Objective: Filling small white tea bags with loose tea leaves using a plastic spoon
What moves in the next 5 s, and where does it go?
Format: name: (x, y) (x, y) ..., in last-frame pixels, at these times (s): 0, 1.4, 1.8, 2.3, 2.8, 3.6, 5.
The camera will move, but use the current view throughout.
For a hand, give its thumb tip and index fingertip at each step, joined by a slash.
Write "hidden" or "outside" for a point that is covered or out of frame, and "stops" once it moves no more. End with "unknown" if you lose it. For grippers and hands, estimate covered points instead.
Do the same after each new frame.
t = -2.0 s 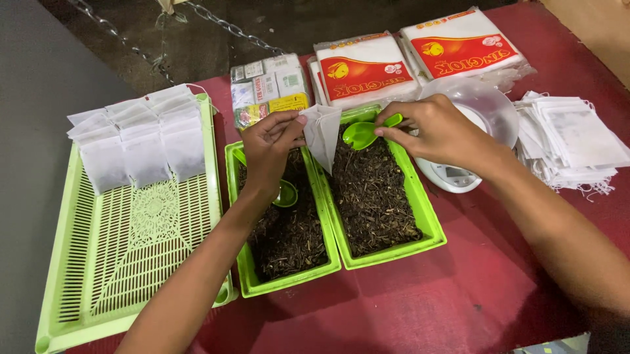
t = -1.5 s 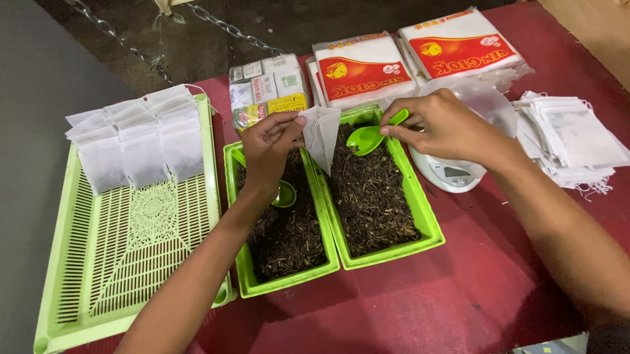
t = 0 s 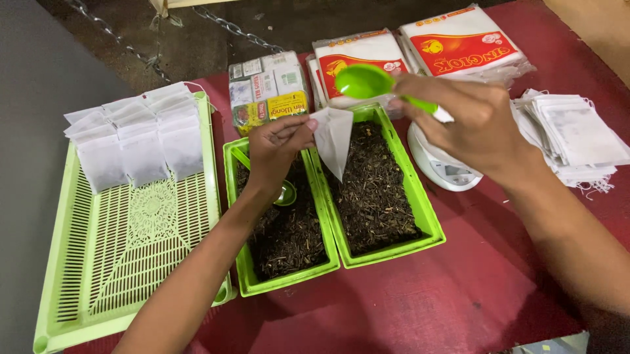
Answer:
green plastic spoon: (382, 87) (375, 112) (390, 84) (369, 105) (388, 153) (370, 181) (370, 181)
small white tea bag: (333, 138) (322, 132) (332, 137) (332, 142) (331, 134) (345, 109) (343, 111)
left hand: (315, 127)/(315, 117) (302, 115)/(299, 107) (315, 127)/(315, 118) (316, 127)/(317, 119) (313, 122)/(321, 108) (310, 117)/(327, 111) (342, 148)/(337, 135)
right hand: (400, 108)/(400, 87) (390, 113)/(383, 103) (405, 81)/(409, 71) (388, 121)/(383, 110) (391, 135)/(378, 109) (356, 132)/(357, 128) (353, 142)/(345, 129)

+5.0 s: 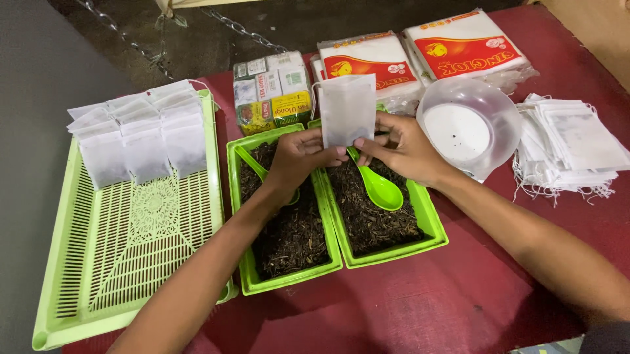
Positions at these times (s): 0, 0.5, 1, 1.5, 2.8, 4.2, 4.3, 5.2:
small white tea bag: (348, 111) (355, 127) (348, 127) (345, 129) (350, 125) (354, 116) (353, 117) (359, 114)
left hand: (346, 149)/(341, 135) (345, 146)/(344, 144) (338, 141)/(343, 134) (344, 144)/(339, 138) (337, 133)/(330, 125) (350, 154)/(341, 132) (349, 153)/(340, 130) (347, 147)/(338, 132)
right hand: (357, 142)/(349, 129) (364, 150)/(351, 139) (357, 153)/(346, 133) (361, 150)/(347, 138) (363, 139)/(350, 125) (361, 148)/(356, 141) (360, 154)/(357, 140) (362, 144)/(352, 131)

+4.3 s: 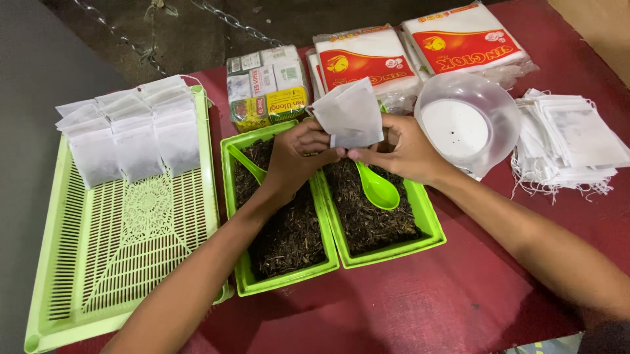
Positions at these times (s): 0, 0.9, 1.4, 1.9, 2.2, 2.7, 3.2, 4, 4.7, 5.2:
small white tea bag: (349, 114) (355, 111) (356, 110) (340, 99) (342, 112) (339, 136) (352, 145) (350, 139) (348, 121) (353, 133)
left hand: (345, 150)/(336, 128) (343, 145)/(334, 130) (345, 146)/(335, 130) (330, 132)/(325, 119) (331, 132)/(323, 116) (334, 139)/(331, 125) (339, 144)/(340, 136) (329, 128)/(328, 124) (328, 130)/(327, 129) (335, 143)/(336, 135)
right hand: (357, 152)/(353, 137) (359, 142)/(349, 128) (359, 142)/(351, 132) (359, 138)/(356, 122) (357, 151)/(357, 133) (359, 145)/(355, 134) (362, 145)/(360, 137) (369, 134)/(361, 123) (365, 130)/(359, 134) (363, 140)/(356, 141)

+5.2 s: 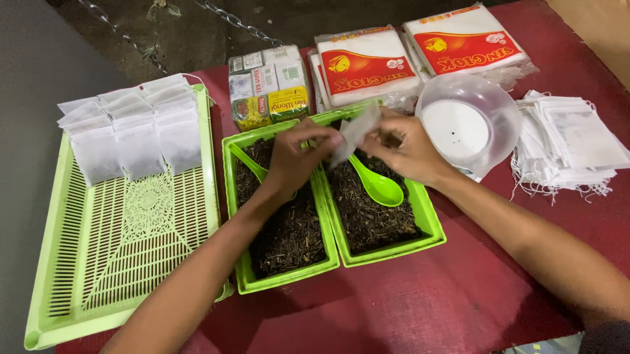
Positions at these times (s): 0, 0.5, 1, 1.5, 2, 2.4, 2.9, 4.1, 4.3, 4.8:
small white tea bag: (354, 133) (354, 126) (334, 116) (341, 125) (337, 123) (341, 128) (343, 137) (347, 131) (346, 136) (347, 123)
left hand: (337, 142)/(337, 135) (332, 126)/(338, 113) (336, 133)/(345, 142) (340, 132)/(334, 137) (342, 136)/(337, 134) (345, 138)/(336, 146) (342, 142)/(339, 138) (343, 149)/(340, 139) (346, 154)/(340, 140) (347, 149)/(341, 129)
right hand: (364, 140)/(357, 141) (361, 136)/(365, 139) (362, 135)/(361, 121) (352, 153)/(353, 127) (356, 145)/(357, 131) (355, 146)/(358, 138) (356, 148)/(355, 132) (357, 143)/(353, 141) (354, 148)/(345, 140) (362, 133)/(359, 132)

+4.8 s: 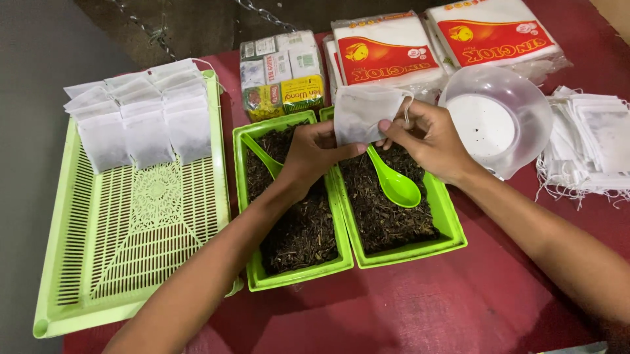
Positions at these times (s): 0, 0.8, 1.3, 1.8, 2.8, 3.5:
small white tea bag: (366, 115) (366, 108) (374, 135) (373, 107) (371, 123) (378, 126)
left hand: (365, 143)/(359, 122) (366, 143)/(364, 125) (362, 145)/(362, 127) (360, 131)/(362, 127) (358, 133)/(354, 122) (363, 139)/(360, 127)
right hand: (382, 127)/(379, 126) (376, 139)/(371, 125) (381, 139)/(374, 130) (378, 141)/(370, 128) (397, 135)/(375, 126) (379, 143)/(376, 125)

